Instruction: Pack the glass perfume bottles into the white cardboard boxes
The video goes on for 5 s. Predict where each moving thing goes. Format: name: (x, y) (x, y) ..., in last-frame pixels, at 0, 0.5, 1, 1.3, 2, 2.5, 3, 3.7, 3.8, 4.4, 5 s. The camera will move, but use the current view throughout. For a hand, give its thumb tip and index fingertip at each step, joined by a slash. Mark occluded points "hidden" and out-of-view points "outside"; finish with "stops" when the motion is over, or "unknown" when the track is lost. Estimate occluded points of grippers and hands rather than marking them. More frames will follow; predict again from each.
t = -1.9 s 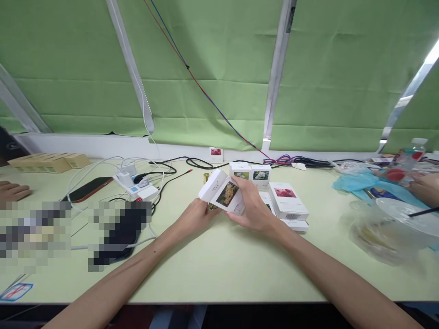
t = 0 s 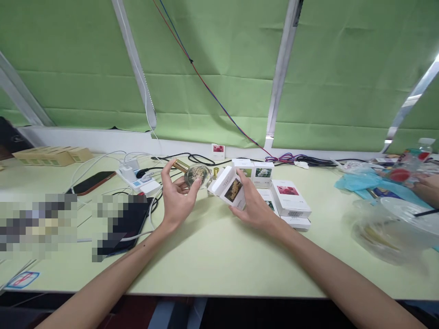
white perfume box with yellow flower picture: (232, 190) (228, 195) (229, 197) (229, 196) (230, 198) (228, 200) (229, 201) (229, 201) (229, 201) (227, 204) (227, 204)
round glass perfume bottle with gold cap: (195, 175) (201, 179) (208, 185) (210, 186) (208, 185) (210, 188) stops
left hand: (202, 179)/(177, 159) (209, 186)/(183, 163) (212, 196)/(196, 171) (213, 197)/(197, 171) (215, 193)/(196, 169) (217, 198)/(202, 172) (218, 198)/(204, 173) (218, 192)/(203, 174) (218, 191)/(203, 174) (218, 191)/(207, 178) (220, 190)/(209, 181)
right hand: (232, 205)/(236, 169) (230, 209)/(230, 173) (230, 210)/(224, 178) (231, 210)/(227, 177) (230, 211)/(226, 176) (230, 212)/(219, 179) (227, 211)/(220, 178) (225, 213)/(225, 184) (224, 214)/(226, 183) (221, 216)/(227, 188) (222, 216)/(227, 189)

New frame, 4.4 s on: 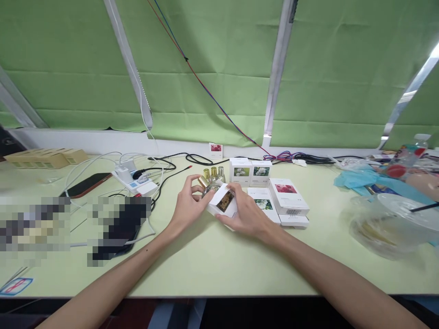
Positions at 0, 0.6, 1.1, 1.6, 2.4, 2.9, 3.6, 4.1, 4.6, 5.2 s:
left hand: (215, 191)/(203, 178) (217, 190)/(206, 181) (218, 192)/(206, 182) (217, 192)/(207, 184) (218, 191)/(214, 194) (206, 179)/(207, 190) (205, 188)/(207, 187) (213, 193)/(214, 189) (208, 185)/(208, 184) (216, 195)/(224, 186)
right hand: (219, 216)/(224, 188) (220, 216)/(225, 189) (219, 216)/(224, 189) (220, 216)/(224, 190) (219, 216)/(224, 190) (219, 214)/(227, 184) (220, 210)/(231, 179) (220, 208)/(233, 181) stops

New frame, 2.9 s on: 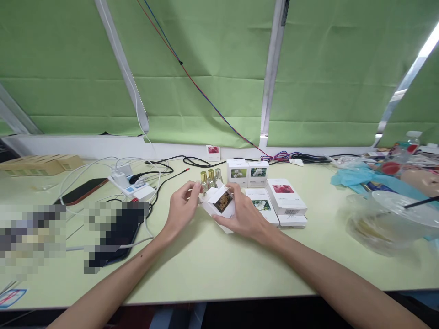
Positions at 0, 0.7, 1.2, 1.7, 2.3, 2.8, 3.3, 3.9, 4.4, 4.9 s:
left hand: (202, 182)/(203, 193) (201, 192)/(203, 190) (208, 197)/(210, 192) (204, 189)/(204, 187) (213, 198)/(220, 189) (213, 198)/(223, 194) (217, 201)/(223, 195) (218, 203)/(224, 186) (218, 202)/(226, 188) (218, 201)/(227, 190)
right hand: (215, 217)/(223, 187) (216, 213)/(227, 182) (217, 211)/(229, 184) (219, 212)/(229, 186) (217, 212)/(228, 186) (219, 210)/(227, 186) stops

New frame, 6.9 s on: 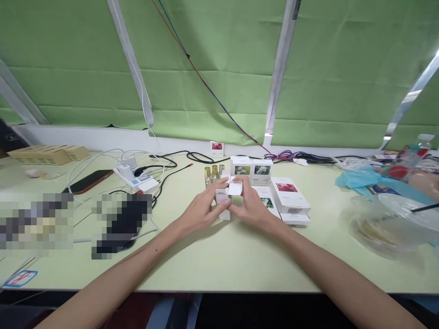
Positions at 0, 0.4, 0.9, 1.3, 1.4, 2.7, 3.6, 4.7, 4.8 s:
left hand: (228, 202)/(230, 186) (229, 204)/(230, 188) (229, 205)/(230, 186) (229, 205)/(230, 185) (228, 204)/(229, 185) (222, 193)/(217, 177) (223, 192)/(220, 182) stops
right hand: (224, 203)/(232, 184) (226, 204)/(231, 184) (224, 206)/(230, 184) (225, 205)/(230, 184) (225, 205)/(230, 184) (222, 207)/(230, 171) (222, 208)/(232, 168) (221, 207)/(231, 171) (221, 206)/(229, 171)

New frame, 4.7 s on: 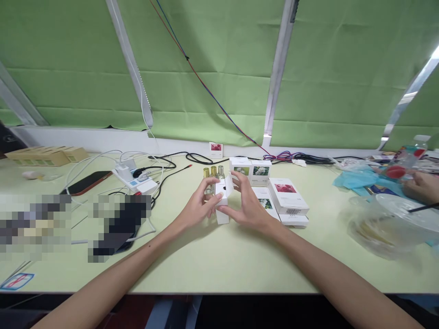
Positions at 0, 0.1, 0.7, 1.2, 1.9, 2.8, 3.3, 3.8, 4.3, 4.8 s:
right hand: (219, 208)/(229, 172) (219, 208)/(227, 173) (217, 211)/(218, 179) (217, 212)/(215, 183) (217, 212)/(212, 185) stops

